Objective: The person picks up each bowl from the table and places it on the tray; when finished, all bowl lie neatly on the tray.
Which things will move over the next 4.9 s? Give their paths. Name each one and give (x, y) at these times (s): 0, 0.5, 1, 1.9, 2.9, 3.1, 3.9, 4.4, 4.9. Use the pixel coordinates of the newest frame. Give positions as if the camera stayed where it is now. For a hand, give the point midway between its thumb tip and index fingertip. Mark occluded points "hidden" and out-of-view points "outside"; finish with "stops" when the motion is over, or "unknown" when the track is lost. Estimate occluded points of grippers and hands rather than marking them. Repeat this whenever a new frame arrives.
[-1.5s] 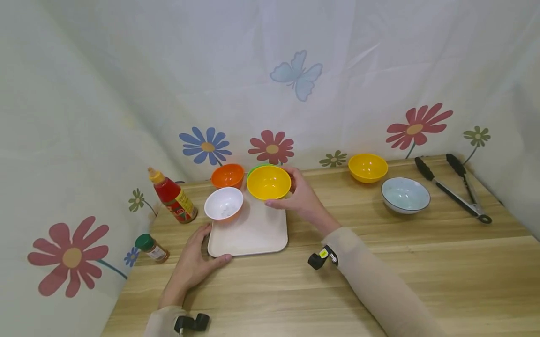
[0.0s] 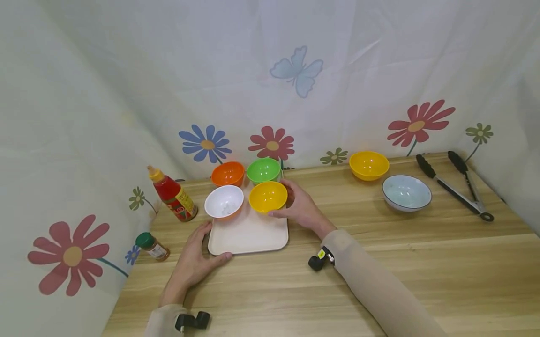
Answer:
light blue ceramic bowl: (407, 193) (407, 193) (407, 193) (407, 193) (407, 193) (407, 193) (407, 193) (404, 189) (378, 184)
right hand: (269, 193) (281, 171) (316, 149) (400, 147) (404, 185) (403, 188) (399, 192) (397, 187) (371, 181)

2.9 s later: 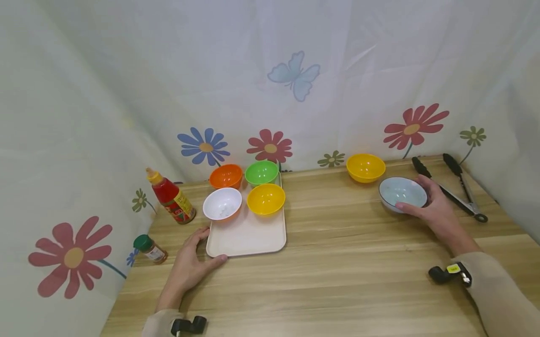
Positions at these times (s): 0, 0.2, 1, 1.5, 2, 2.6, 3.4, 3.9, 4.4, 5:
light blue ceramic bowl: (402, 195) (403, 194) (403, 195) (400, 191) (374, 185) (331, 181) (281, 189) (255, 199) (236, 215) (226, 233)
right hand: (400, 187) (399, 189) (395, 193) (393, 189) (367, 183) (326, 180) (276, 188) (253, 198) (234, 214) (224, 230)

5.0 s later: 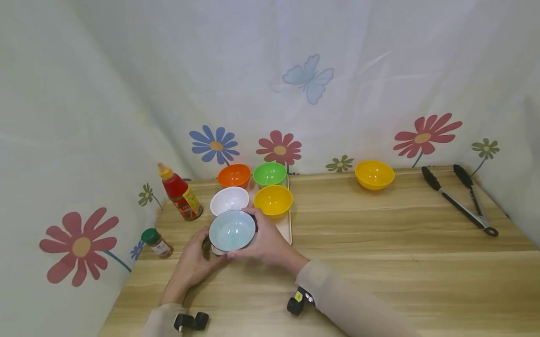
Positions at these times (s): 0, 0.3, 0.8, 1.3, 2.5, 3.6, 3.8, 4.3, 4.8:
right hand: (231, 228) (229, 231) (228, 231) (227, 231) (241, 202) (341, 131) (359, 127) (379, 139) (375, 161)

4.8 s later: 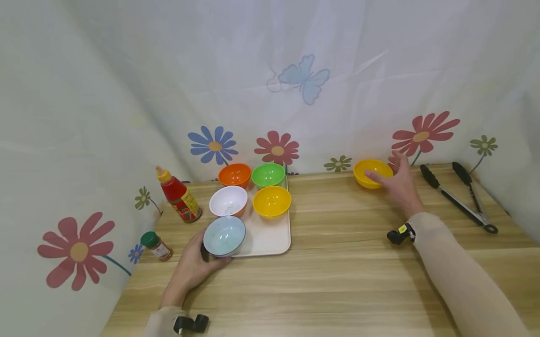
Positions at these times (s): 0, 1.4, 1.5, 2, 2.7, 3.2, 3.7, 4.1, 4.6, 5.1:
yellow plastic bowl: (373, 173) (373, 175) (375, 174) (373, 169) (356, 159) (331, 165) (295, 188) (281, 206) (274, 219) (272, 229)
right hand: (373, 160) (369, 174) (370, 173) (369, 168) (351, 160) (326, 167) (291, 187) (276, 204) (271, 218) (269, 227)

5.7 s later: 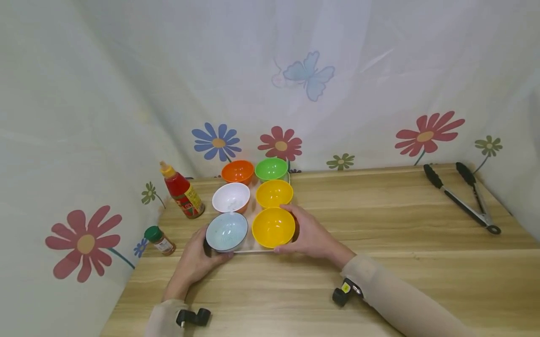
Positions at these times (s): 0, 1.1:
right hand: (271, 225) (281, 215)

